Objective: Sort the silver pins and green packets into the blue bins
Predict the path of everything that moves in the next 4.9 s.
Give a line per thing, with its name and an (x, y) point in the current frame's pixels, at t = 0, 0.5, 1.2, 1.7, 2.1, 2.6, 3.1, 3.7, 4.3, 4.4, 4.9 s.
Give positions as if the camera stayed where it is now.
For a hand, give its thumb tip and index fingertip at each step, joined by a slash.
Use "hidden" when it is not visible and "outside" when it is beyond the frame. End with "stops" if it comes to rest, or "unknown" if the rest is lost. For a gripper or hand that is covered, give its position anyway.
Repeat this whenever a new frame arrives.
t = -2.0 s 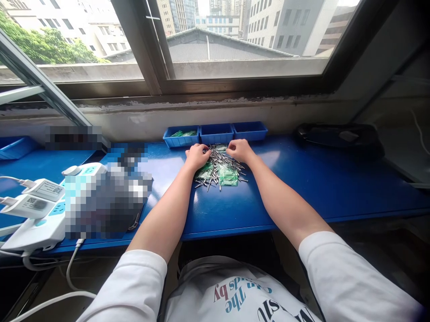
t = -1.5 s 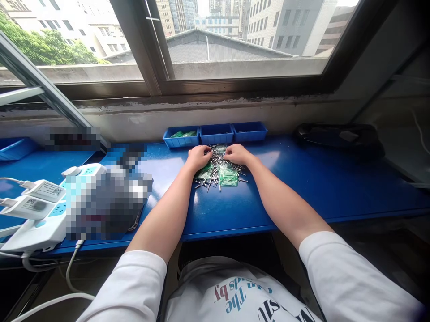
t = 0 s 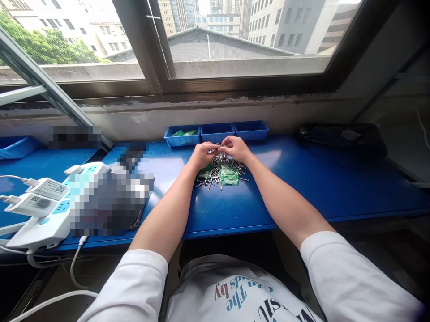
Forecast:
silver pin: (216, 149) (218, 146) (220, 144) (242, 125) hidden hidden hidden hidden hidden hidden hidden
left hand: (221, 151)/(222, 149) (215, 147)/(217, 151) (217, 147)/(217, 147) (210, 147)/(208, 147) (212, 148)/(209, 148) (216, 151)/(213, 148) (216, 152)/(214, 149) (218, 151)/(221, 150) (216, 149)/(217, 149) (215, 148)/(217, 150) (214, 144)/(216, 146)
right hand: (217, 150)/(222, 147) (220, 147)/(221, 148) (223, 143)/(222, 143) (235, 144)/(240, 128) (235, 143)/(239, 130) (222, 154)/(226, 153) (223, 153)/(225, 156) (218, 147)/(220, 148) (219, 146)/(219, 148) (219, 146)/(219, 146) (221, 144)/(220, 143)

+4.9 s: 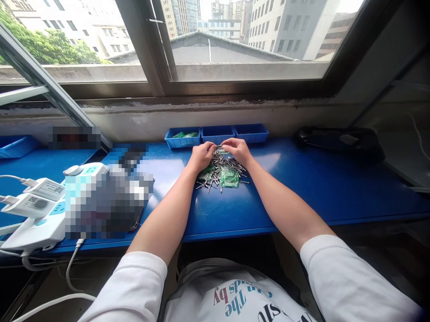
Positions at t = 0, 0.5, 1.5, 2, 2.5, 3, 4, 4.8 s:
silver pin: (220, 146) (240, 129) hidden hidden hidden hidden hidden hidden
silver pin: hidden hidden hidden hidden (220, 153) (218, 151) (218, 150) (228, 138)
left hand: (215, 146)/(216, 148) (210, 150)/(209, 148) (217, 156)/(214, 151) (217, 156)/(216, 154) (218, 151)/(217, 153) (219, 150)/(220, 150) (218, 152)/(218, 151) (211, 146)/(212, 146)
right hand: (222, 147)/(221, 146) (235, 147)/(239, 132) (222, 157)/(226, 158) (223, 158)/(226, 159) (224, 156)/(226, 157) (218, 154)/(217, 151) (220, 150)/(219, 153) (228, 145)/(226, 137)

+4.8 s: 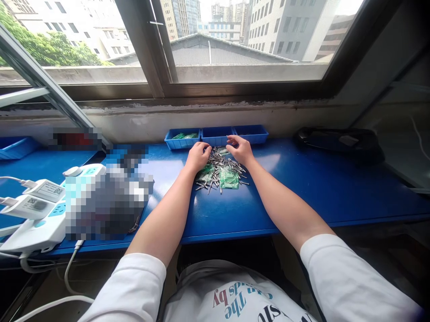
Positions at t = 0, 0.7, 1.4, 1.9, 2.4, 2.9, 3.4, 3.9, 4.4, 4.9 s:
silver pin: hidden hidden hidden hidden hidden hidden (216, 151) (218, 151) (223, 139) hidden
left hand: (210, 147)/(212, 147) (213, 154)/(211, 153) (214, 154)/(212, 154) (214, 154)/(212, 154) (214, 154)/(212, 154) (213, 153)/(212, 152) (217, 152)/(219, 152) (217, 151)/(218, 151) (207, 147)/(205, 144) (211, 153)/(208, 152)
right hand: (227, 146)/(226, 138) (237, 148)/(242, 132) (222, 148)/(226, 133) (221, 161)/(221, 158) (220, 162)/(222, 159) (221, 158)/(221, 159) (220, 150)/(223, 156) (219, 150)/(220, 153) (225, 148)/(222, 140) (226, 151)/(227, 135)

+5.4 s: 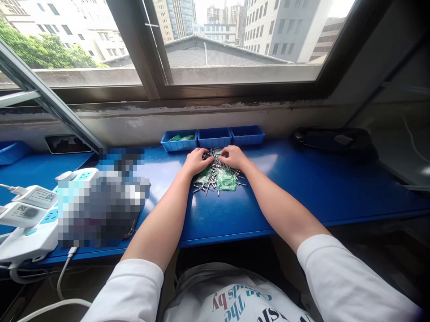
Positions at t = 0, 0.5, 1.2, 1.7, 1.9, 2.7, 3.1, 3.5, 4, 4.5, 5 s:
silver pin: hidden hidden hidden hidden hidden hidden (215, 153) (215, 154) (215, 153) (217, 150) (226, 137)
left hand: (213, 157)/(209, 152) (215, 161)/(213, 155) (215, 161)/(214, 155) (215, 161)/(213, 155) (215, 161)/(213, 155) (215, 161)/(213, 155) (219, 157)/(217, 152) (219, 157)/(218, 154) (218, 154)/(218, 151) (216, 152)/(216, 153) (207, 147)/(208, 146)
right hand: (219, 158)/(222, 158) (219, 163)/(221, 162) (220, 159)/(220, 161) (221, 161)/(221, 162) (221, 161)/(220, 161) (221, 162)/(220, 162) (219, 153)/(217, 150) (214, 149)/(218, 152) (215, 147)/(222, 157) (216, 146)/(219, 152) (223, 146)/(223, 140)

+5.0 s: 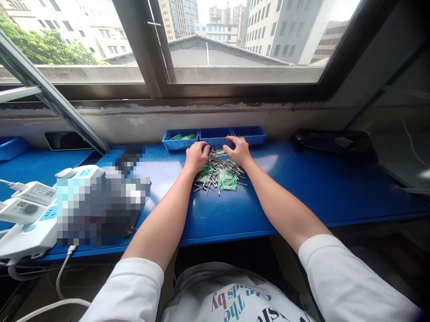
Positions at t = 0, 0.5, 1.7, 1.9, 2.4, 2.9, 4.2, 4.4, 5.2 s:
left hand: (208, 146)/(209, 146) (205, 152)/(206, 151) (210, 154)/(209, 153) (211, 153)/(209, 153) (210, 154)/(209, 153) (210, 154)/(209, 154) (217, 152)/(218, 152) (216, 151)/(216, 153) (209, 152)/(208, 151)
right hand: (224, 146)/(224, 140) (222, 150)/(226, 135) (216, 163)/(218, 164) (217, 162)/(219, 164) (218, 162)/(218, 164) (215, 163)/(218, 165) (220, 148)/(222, 155) (220, 148)/(221, 150) (238, 148)/(245, 133)

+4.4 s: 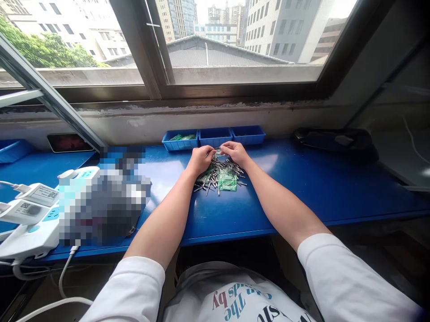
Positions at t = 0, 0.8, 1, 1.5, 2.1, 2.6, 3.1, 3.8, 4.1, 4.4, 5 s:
silver pin: hidden hidden hidden hidden (216, 154) (217, 150) (217, 151) (219, 145) (238, 130) hidden hidden
left hand: (215, 151)/(216, 153) (209, 152)/(208, 151) (210, 153)/(209, 152) (211, 154)/(210, 153) (212, 155)/(210, 153) (215, 153)/(217, 154) (215, 150)/(214, 158) (212, 147)/(212, 151) (207, 148)/(206, 151) (208, 150)/(207, 153) (210, 153)/(209, 155)
right hand: (220, 148)/(221, 150) (238, 148)/(244, 133) (236, 146)/(239, 134) (215, 163)/(216, 161) (216, 156)/(219, 158) (220, 144)/(224, 148) (216, 150)/(219, 152) (225, 143)/(224, 145) (236, 143)/(237, 134) (235, 147)/(240, 133) (216, 163)/(216, 162)

